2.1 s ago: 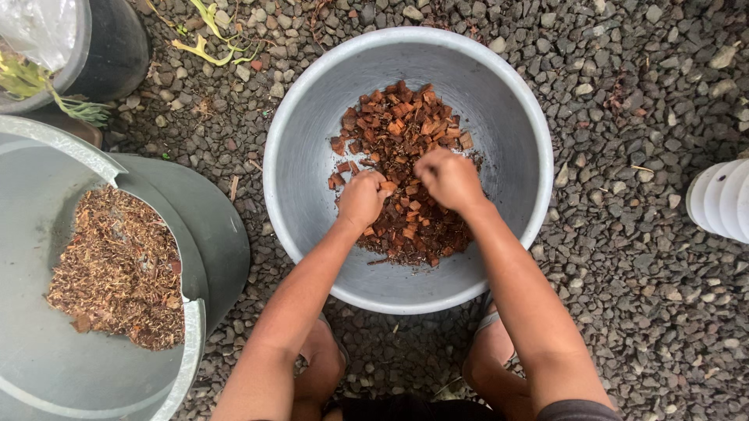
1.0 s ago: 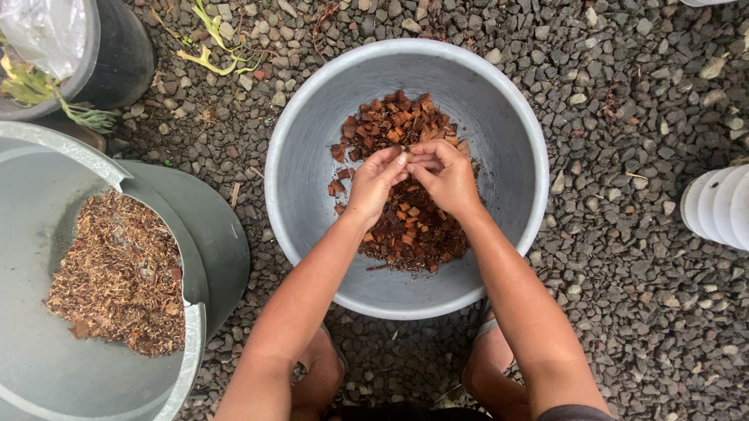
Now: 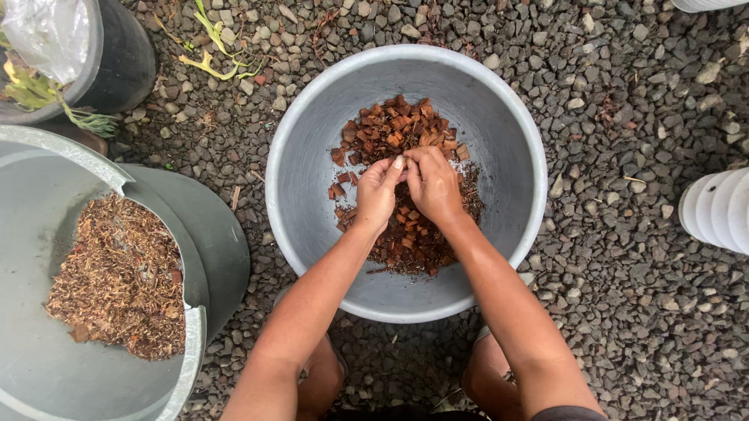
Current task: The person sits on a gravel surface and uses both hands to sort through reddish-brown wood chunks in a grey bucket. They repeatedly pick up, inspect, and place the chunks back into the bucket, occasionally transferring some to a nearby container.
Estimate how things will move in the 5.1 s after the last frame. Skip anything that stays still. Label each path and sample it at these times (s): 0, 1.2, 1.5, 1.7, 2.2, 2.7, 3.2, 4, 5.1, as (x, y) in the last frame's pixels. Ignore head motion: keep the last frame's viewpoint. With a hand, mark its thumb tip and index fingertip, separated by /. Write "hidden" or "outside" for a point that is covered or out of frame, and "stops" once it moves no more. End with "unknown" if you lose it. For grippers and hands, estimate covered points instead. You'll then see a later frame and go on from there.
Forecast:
left hand: (399, 161)/(406, 162) (402, 161)/(404, 162) (401, 154)/(407, 155) (386, 147)/(385, 143) (390, 157)/(393, 149) (395, 162)/(397, 161) (397, 144)/(403, 144) (377, 166)/(373, 155) (373, 156)/(381, 152)
right hand: (409, 162)/(410, 155) (412, 167)/(411, 162) (422, 154)/(412, 152) (436, 145)/(441, 128) (401, 164)/(400, 152) (398, 170)/(402, 156) (418, 154)/(409, 153) (428, 154)/(426, 155) (409, 217)/(415, 212)

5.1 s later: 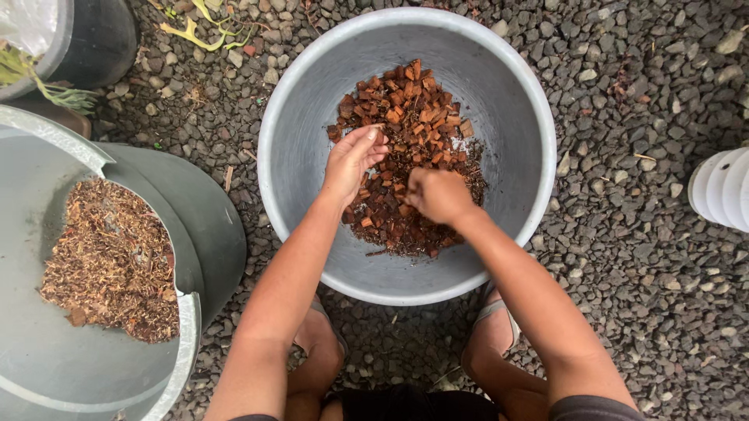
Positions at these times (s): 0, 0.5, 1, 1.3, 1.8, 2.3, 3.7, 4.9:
left hand: (372, 134)/(380, 129) (386, 139)/(395, 128) (395, 141)/(399, 130) (400, 144)/(403, 136) (402, 143)/(405, 137) (396, 138)/(400, 131) (414, 113)/(399, 103) (379, 202)/(365, 180)
right hand: (409, 197)/(415, 191) (420, 158)/(416, 145) (430, 140)/(425, 135) (418, 144)/(418, 142) (407, 143)/(417, 149) (428, 128)/(422, 154) (437, 83)/(416, 95) (438, 199)/(440, 199)

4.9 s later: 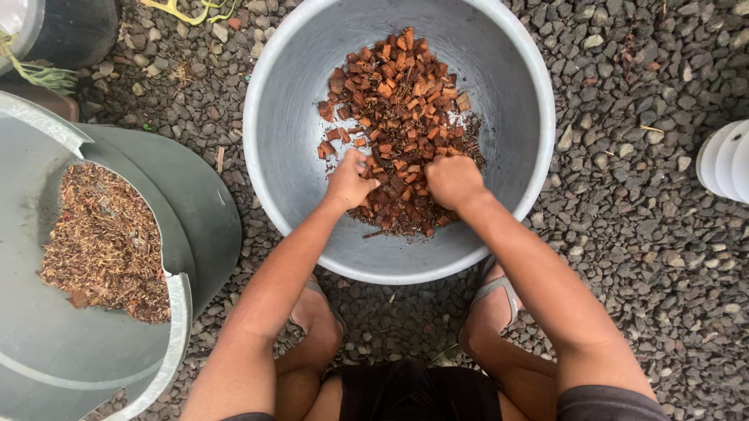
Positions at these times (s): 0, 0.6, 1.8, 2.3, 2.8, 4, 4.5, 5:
dark brown wood chunk: hidden (414, 142) (394, 111) (390, 109) (390, 111) (391, 109) (397, 105) (400, 100)
left hand: (377, 182)/(362, 160) (409, 138)/(414, 124) (393, 122)/(391, 113) (389, 116)/(391, 111) (390, 124)/(390, 114) (385, 118)/(390, 111) (386, 110)/(385, 94) (395, 108)/(394, 102)
right hand: (437, 178)/(439, 178) (419, 152)/(415, 140) (405, 118)/(407, 108) (422, 93)/(424, 70) (398, 117)/(395, 100) (394, 120)/(396, 104) (408, 110)/(402, 105) (402, 111)/(404, 98)

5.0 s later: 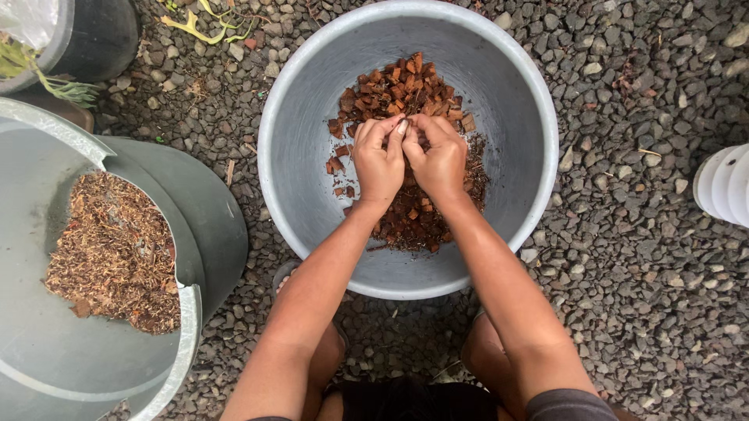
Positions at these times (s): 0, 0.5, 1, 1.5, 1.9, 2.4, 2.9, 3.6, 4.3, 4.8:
left hand: (401, 126)/(401, 121) (381, 121)/(361, 90) (402, 177)/(399, 161) (405, 161)/(409, 144) (400, 148)/(402, 137) (398, 144)/(402, 139) (401, 146)/(405, 146) (403, 148)/(408, 151) (401, 144)/(403, 140) (397, 145)/(399, 146)
right hand: (409, 130)/(410, 117) (442, 115)/(433, 83) (429, 175)/(440, 159) (418, 161)/(417, 150) (408, 164)/(409, 149) (411, 151)/(408, 139) (411, 149)/(413, 138) (413, 156)/(412, 146) (407, 148)/(405, 138) (405, 154)/(408, 146)

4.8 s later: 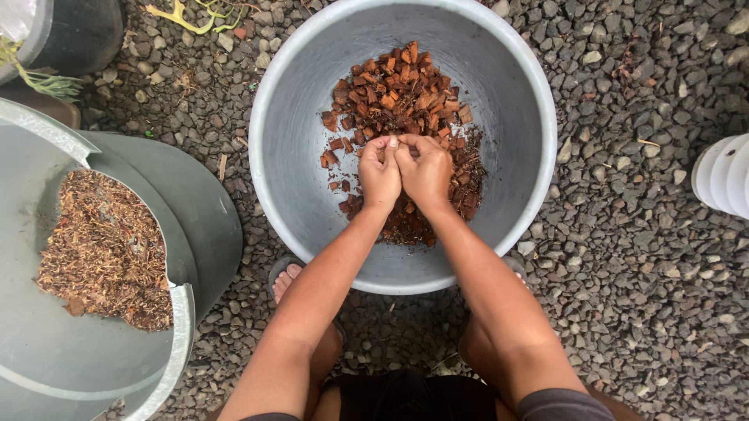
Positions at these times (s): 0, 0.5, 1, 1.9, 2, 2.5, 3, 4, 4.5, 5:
left hand: (393, 137)/(395, 138) (353, 77)/(364, 83) (391, 174)/(364, 154) (402, 153)/(410, 157) (404, 148)/(413, 150) (380, 118)/(379, 116) (404, 153)/(411, 159) (371, 219)/(372, 201) (382, 201)/(382, 192) (413, 211)/(425, 205)
right hand: (401, 147)/(404, 138) (456, 88)/(454, 73) (450, 139)/(456, 125) (433, 155)/(432, 142) (433, 150)/(429, 125) (424, 186)/(424, 173) (412, 170)/(414, 167) (422, 185)/(418, 169) (448, 142)/(456, 123) (446, 126)/(444, 110)

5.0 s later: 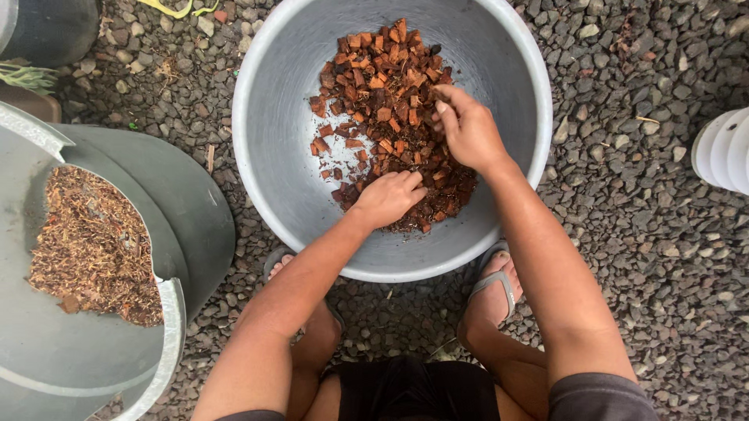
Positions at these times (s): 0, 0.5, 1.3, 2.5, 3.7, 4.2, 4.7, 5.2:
dark brown wood chunk: hidden (383, 150) (405, 114) hidden hidden hidden hidden hidden
reddish-brown wood chunk: hidden hidden hidden hidden (408, 204) (398, 142) (396, 128) (394, 115)
left hand: (409, 198)/(421, 192) (387, 161)/(393, 141) (403, 124)/(404, 111) (401, 200)/(390, 179) (417, 221)/(410, 209) (404, 158)/(399, 150) (396, 137)/(397, 131) (393, 126)/(398, 118)
right hand: (439, 109)/(437, 93) (438, 115)/(441, 102) (415, 122)/(412, 113) (435, 207)/(438, 176) (447, 192)/(444, 179) (403, 143)/(400, 141) (400, 123)/(400, 126) (404, 121)/(404, 112)

